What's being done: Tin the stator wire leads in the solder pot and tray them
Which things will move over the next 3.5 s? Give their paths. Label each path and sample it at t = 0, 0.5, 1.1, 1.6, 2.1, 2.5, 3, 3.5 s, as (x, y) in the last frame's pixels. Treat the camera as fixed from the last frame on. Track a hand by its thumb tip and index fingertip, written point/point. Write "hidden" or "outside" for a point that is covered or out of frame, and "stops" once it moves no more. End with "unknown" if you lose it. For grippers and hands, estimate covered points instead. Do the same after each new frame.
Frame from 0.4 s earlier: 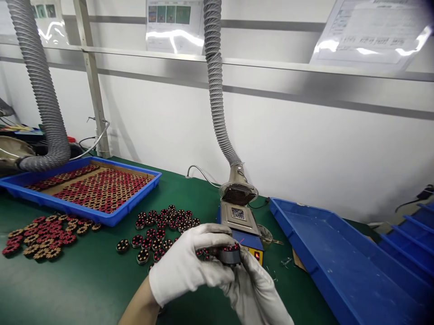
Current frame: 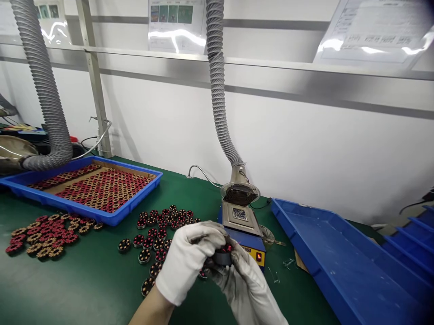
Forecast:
black stator with red windings: (223, 254) (226, 252) (239, 251) (235, 256) (238, 257) (238, 252) (239, 256) (231, 258)
left hand: (215, 238)/(222, 240) (208, 237)/(217, 233) (231, 271)/(237, 236) (212, 243)/(221, 235) (210, 242)/(218, 236) (222, 244)/(227, 227) (226, 247)/(227, 228) (227, 244)/(227, 227)
right hand: (235, 252)/(226, 237) (239, 252)/(233, 233) (254, 246)/(239, 238) (250, 257)/(238, 239) (252, 257)/(242, 240) (230, 259)/(249, 246) (232, 263)/(253, 259) (228, 265)/(243, 259)

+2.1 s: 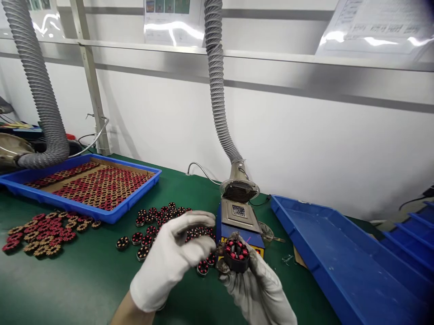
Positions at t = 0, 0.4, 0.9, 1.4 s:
left hand: (207, 240)/(216, 233) (220, 242)/(226, 224) (224, 245)/(226, 225) (226, 241)/(226, 224)
right hand: (251, 255)/(241, 237) (228, 257)/(248, 244) (231, 260)/(252, 257) (226, 263)/(241, 258)

